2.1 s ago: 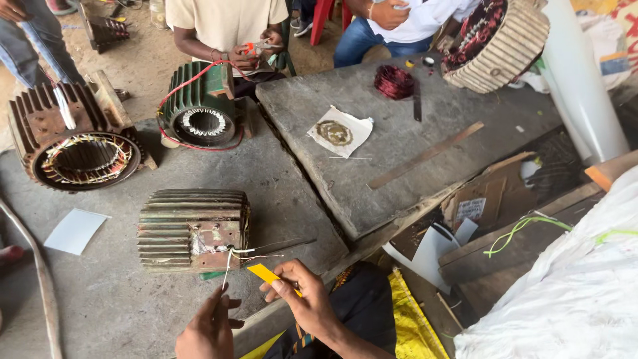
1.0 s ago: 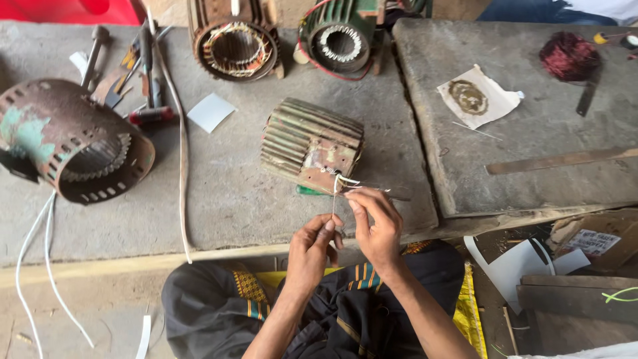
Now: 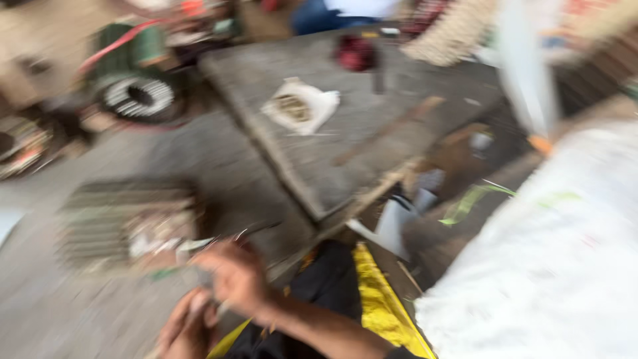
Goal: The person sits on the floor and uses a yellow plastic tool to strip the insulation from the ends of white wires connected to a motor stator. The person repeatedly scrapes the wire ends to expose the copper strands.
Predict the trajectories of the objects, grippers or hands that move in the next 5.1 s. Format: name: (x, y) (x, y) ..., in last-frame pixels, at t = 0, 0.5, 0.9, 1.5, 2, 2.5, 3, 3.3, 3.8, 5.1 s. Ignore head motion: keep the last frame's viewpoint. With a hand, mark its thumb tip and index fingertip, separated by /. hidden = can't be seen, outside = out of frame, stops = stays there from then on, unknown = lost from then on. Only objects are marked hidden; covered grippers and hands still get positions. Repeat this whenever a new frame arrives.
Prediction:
flat yellow scraping tool: hidden hidden (175, 279) (179, 296) (181, 310) (174, 292) (186, 309) (193, 319) outside (267, 258)
white stator lead wire: (169, 281) (164, 282) (175, 279) (186, 278) (172, 281) (179, 277) (185, 278) (189, 283) (178, 263) (179, 273)
left hand: (196, 301)/(201, 292) (180, 302)/(187, 298) (183, 312)/(192, 304) (196, 307)/(208, 303) (182, 313)/(193, 305) (187, 311)/(196, 304) (199, 317)/(206, 311) (198, 323)/(207, 313) (192, 301)/(195, 294) (189, 300)/(193, 293)
right hand: (220, 276)/(199, 267) (212, 285)/(193, 282) (212, 284)/(189, 280) (211, 286)/(193, 282) (209, 289)/(186, 289) (211, 292)/(188, 291) (216, 295)/(195, 294) (213, 304)/(202, 304) outside (269, 255)/(255, 243)

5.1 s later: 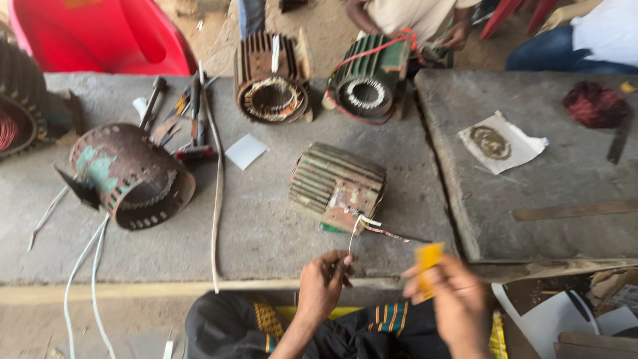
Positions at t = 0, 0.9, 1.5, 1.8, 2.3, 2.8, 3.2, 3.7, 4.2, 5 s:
flat yellow scraping tool: (430, 267) (345, 261) (388, 285) (383, 309) (381, 278) (362, 243) (354, 249) (344, 257) hidden hidden
white stator lead wire: (352, 236) (349, 236) (337, 241) (337, 237) (343, 238) (350, 239) (348, 239) (347, 237) stops
left hand: (350, 260)/(353, 257) (345, 260)/(351, 260) (335, 269)/(340, 260) (336, 265)/(342, 263) (342, 261)/(346, 255) (342, 266)/(349, 263) stops
right hand: (433, 265)/(424, 248) (358, 259)/(350, 250) (389, 289)/(387, 288) (386, 312)/(382, 310) (387, 284)/(383, 285) (367, 247)/(364, 237) (367, 252)/(359, 244) (364, 255)/(354, 244) (370, 259)/(358, 245) (374, 257)/(359, 244)

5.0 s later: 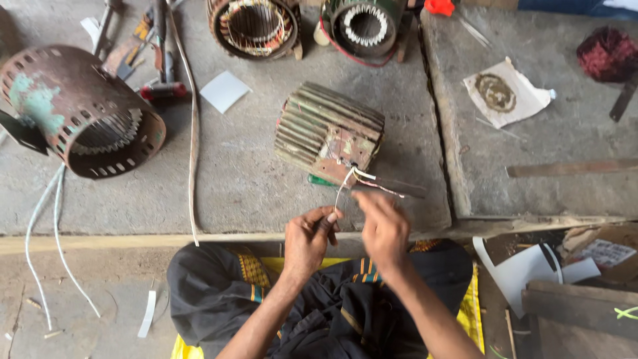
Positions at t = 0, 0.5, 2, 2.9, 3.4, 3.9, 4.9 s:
flat yellow scraping tool: hidden hidden (333, 214) (335, 189) (332, 211) (327, 189) (377, 234)
left hand: (336, 215)/(342, 216) (336, 218)/(342, 218) (331, 221)/(336, 215) (335, 211)/(339, 207) (332, 207)/(336, 205) (329, 208)/(336, 205) (331, 218)/(331, 208)
right hand: (373, 211)/(358, 197) (371, 217)/(354, 204) (361, 221)/(345, 205) (349, 200)/(343, 191) (351, 210)/(340, 205) (345, 200)/(335, 195) (384, 239)/(384, 233)

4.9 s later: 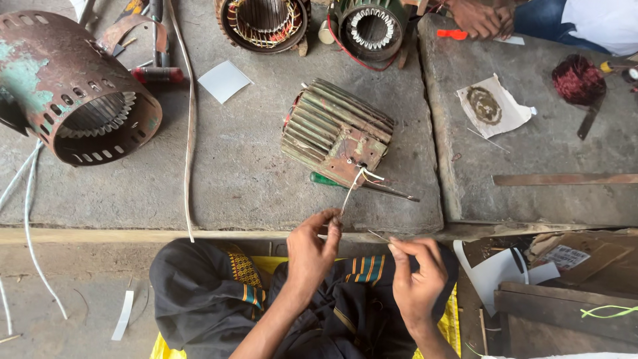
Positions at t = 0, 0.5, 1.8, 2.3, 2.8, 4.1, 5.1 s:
flat yellow scraping tool: (385, 239) (405, 254) (344, 191) (353, 181) (356, 176) (352, 179) (349, 189)
white stator lead wire: (351, 189) (359, 177) (350, 184) stops
right hand: (392, 244)/(393, 239) (403, 254)/(406, 249) (365, 197)/(355, 188) (365, 190)/(356, 184) (369, 188)/(359, 182) (369, 192)/(359, 187) (366, 209)/(354, 202)

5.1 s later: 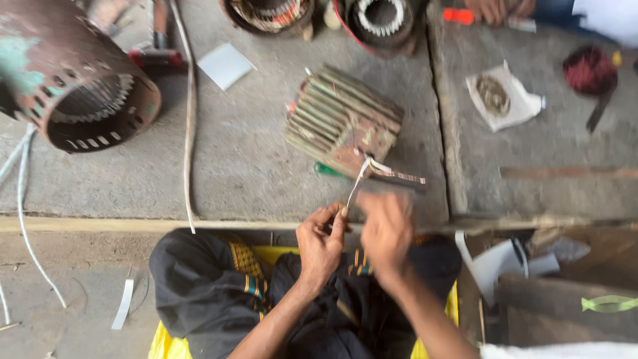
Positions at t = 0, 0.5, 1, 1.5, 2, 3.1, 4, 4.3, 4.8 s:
flat yellow scraping tool: (356, 184) (354, 189) (403, 248) (411, 251) (407, 234) (368, 174) (352, 194) (352, 204) (369, 172)
left hand: (343, 212)/(345, 206) (344, 212)/(344, 204) (342, 214)/(337, 198) (353, 206)/(349, 200) (357, 214)/(363, 211) (353, 212)/(361, 210) stops
right hand: (373, 204)/(361, 197) (373, 200)/(363, 189) (407, 248)/(410, 243) (416, 254)/(417, 249) (412, 236)/(413, 230) (378, 179)/(376, 173) (377, 194)/(366, 186) (375, 198)/(364, 192) (388, 190)/(375, 180)

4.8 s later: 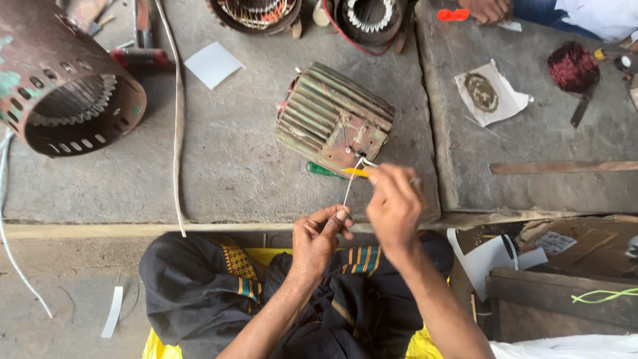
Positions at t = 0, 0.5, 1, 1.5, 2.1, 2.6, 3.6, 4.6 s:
flat yellow scraping tool: (360, 173) (342, 209) (373, 214) (422, 250) (411, 238) (359, 174) (355, 174) (358, 182)
left hand: (343, 213)/(349, 210) (342, 212)/(349, 210) (344, 217)/(349, 214) (320, 217)/(323, 192) (344, 212)/(350, 210) (337, 209)/(345, 207) (338, 210)/(345, 210) (340, 217)/(339, 199)
right hand: (379, 191)/(366, 181) (369, 208)/(356, 198) (395, 223)/(389, 214) (425, 249)/(427, 243) (416, 235)/(417, 229) (369, 185)/(362, 177) (371, 185)/(362, 179) (379, 197)/(364, 187)

